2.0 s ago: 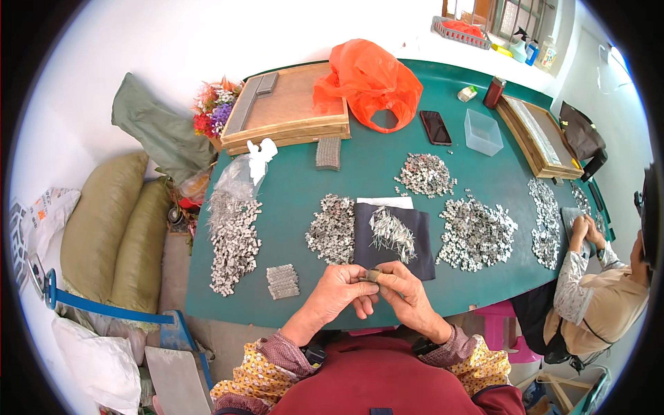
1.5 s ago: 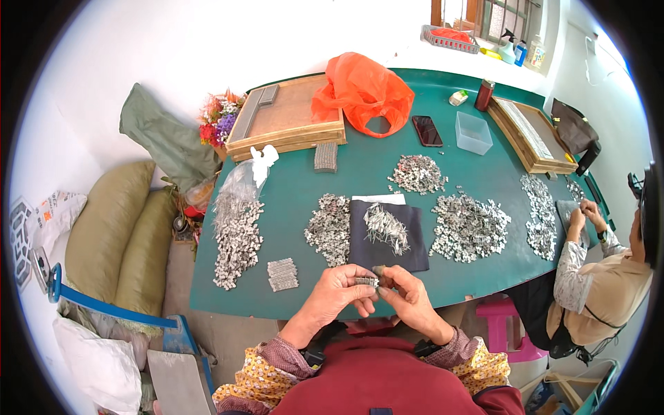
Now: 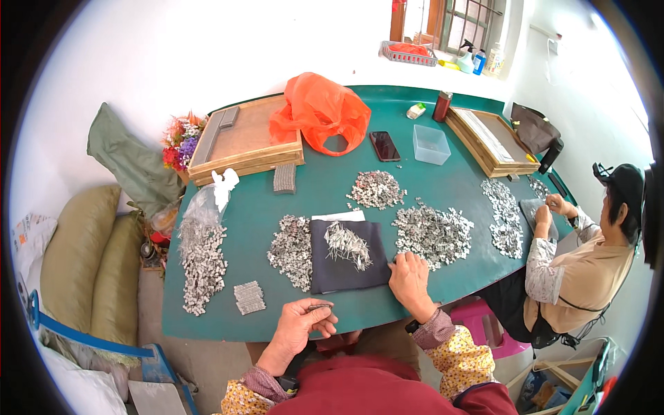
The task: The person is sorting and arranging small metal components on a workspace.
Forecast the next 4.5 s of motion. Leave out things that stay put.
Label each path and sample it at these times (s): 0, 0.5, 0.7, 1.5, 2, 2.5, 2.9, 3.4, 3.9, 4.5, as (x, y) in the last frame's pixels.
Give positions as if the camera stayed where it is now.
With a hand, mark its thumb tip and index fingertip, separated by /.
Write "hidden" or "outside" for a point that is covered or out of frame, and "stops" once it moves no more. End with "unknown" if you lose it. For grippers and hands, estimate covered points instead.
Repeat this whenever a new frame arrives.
metal link watch band strip: (320, 307) (323, 302) (337, 290) (351, 282) (347, 284) (351, 286) (355, 286) (362, 279) stops
left hand: (326, 309)/(331, 306) (332, 305)/(336, 303) (346, 293)/(349, 291) (360, 283)/(363, 281) (357, 286)/(357, 281) (360, 288)/(360, 285) (365, 287)/(367, 285) (373, 281)/(375, 278) stops
right hand: (393, 264)/(398, 263) (393, 269)/(398, 268) (387, 273)/(389, 275) (372, 282)/(374, 280) (364, 288)/(367, 284) (370, 283)/(370, 280) (372, 288)/(375, 286) (377, 282)/(379, 282) (385, 280)/(385, 272) (395, 262)/(396, 261)

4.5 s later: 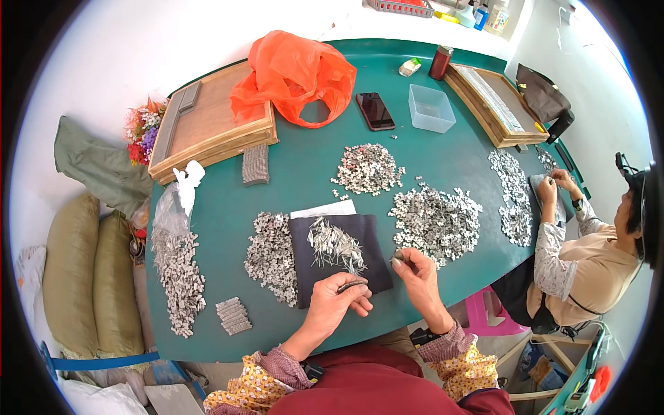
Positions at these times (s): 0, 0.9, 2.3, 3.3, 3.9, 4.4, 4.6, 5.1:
metal link watch band strip: (352, 284) (359, 286) (272, 322) (323, 291) (323, 293) stops
left hand: (363, 288)/(366, 282) (372, 287)/(377, 281) (281, 321)/(285, 318) (336, 290)/(340, 284) (335, 293)/(339, 285) (332, 292)/(338, 289) stops
right hand: (394, 262)/(396, 260) (381, 286)/(382, 279) (382, 204)/(384, 200) (350, 280)/(356, 279) (344, 283)/(345, 278) (341, 287)/(344, 280) (342, 288)/(345, 281) (344, 293)/(345, 291)

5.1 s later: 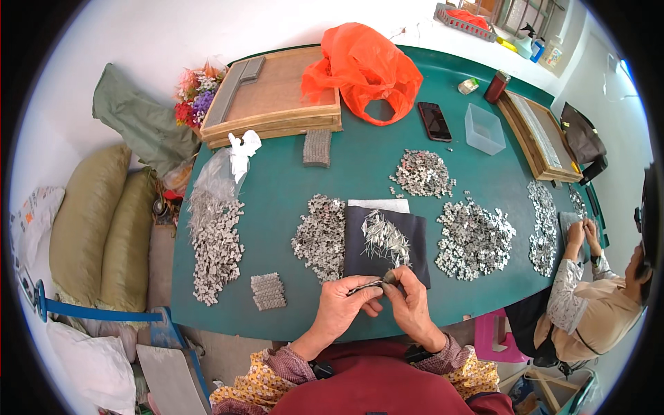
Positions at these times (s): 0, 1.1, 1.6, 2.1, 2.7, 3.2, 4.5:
metal link watch band strip: (364, 286) (336, 291) (344, 288) (346, 289) (343, 289) (337, 291) (342, 294)
left hand: (376, 288)/(381, 282) (348, 291)/(351, 288) (354, 289)/(357, 287) (355, 289)/(359, 287) (354, 289)/(358, 288) (348, 291)/(351, 290) (352, 295)/(355, 295)
right hand: (386, 285)/(389, 284) (376, 250)/(374, 245) (369, 276)/(367, 271) (368, 280)/(366, 275) (362, 300)/(357, 289) (373, 250)/(370, 248) (357, 292)/(354, 286)

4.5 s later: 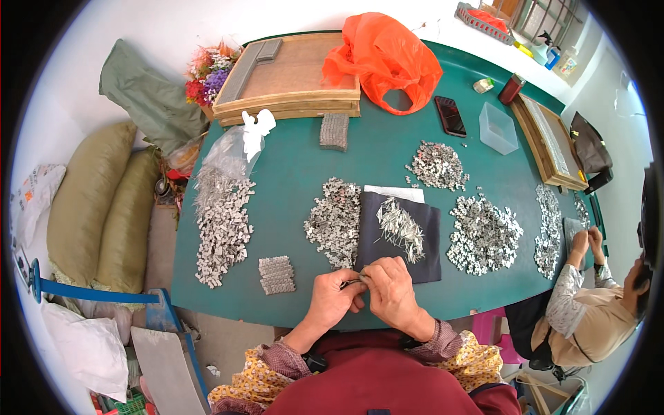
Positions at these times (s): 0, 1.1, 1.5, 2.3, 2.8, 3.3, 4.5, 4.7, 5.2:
metal link watch band strip: (353, 281) (328, 293) hidden hidden (338, 296) (320, 300) (324, 291) (334, 286) (340, 285)
left hand: (362, 283)/(365, 283) (336, 296)/(340, 293) (347, 296)/(352, 295) (351, 291)/(356, 292) (348, 302)/(352, 304) (331, 305)/(336, 303) (336, 295)/(339, 293) (346, 289)/(349, 287) (352, 288)/(353, 289)
right hand: (368, 279)/(366, 273) (356, 276)/(354, 276) (351, 272)/(346, 270) (355, 276)/(357, 263) (357, 289)/(348, 277) (373, 281)/(367, 274) (389, 247)/(383, 240) (377, 269)/(364, 259) (365, 282)/(350, 267)

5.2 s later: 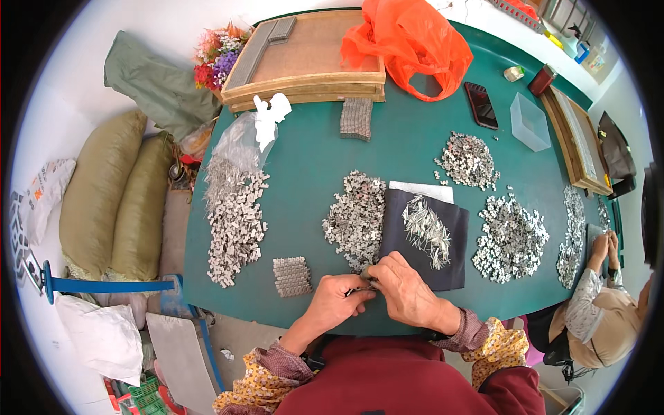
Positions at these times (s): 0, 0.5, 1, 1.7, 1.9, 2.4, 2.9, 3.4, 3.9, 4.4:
metal link watch band strip: (359, 289) (360, 288) (356, 285) (365, 292) (364, 296) (371, 298) (358, 305) (287, 292) stops
left hand: (371, 292)/(372, 292) (371, 291)/(373, 292) (364, 289)/(369, 293) (379, 295)/(383, 264) (381, 297)/(384, 263) (381, 299)/(387, 271) (368, 304)/(373, 287) (295, 290)/(282, 291) (259, 291)/(250, 287) (225, 287)/(223, 283)
right hand: (386, 288)/(371, 273) (385, 290)/(367, 274) (371, 294)/(357, 276) (392, 290)/(382, 276) (392, 299)/(379, 287) (394, 302)/(391, 281) (375, 301)/(374, 291) (316, 289)/(316, 283) (331, 289)/(328, 279) (374, 286)/(372, 281)

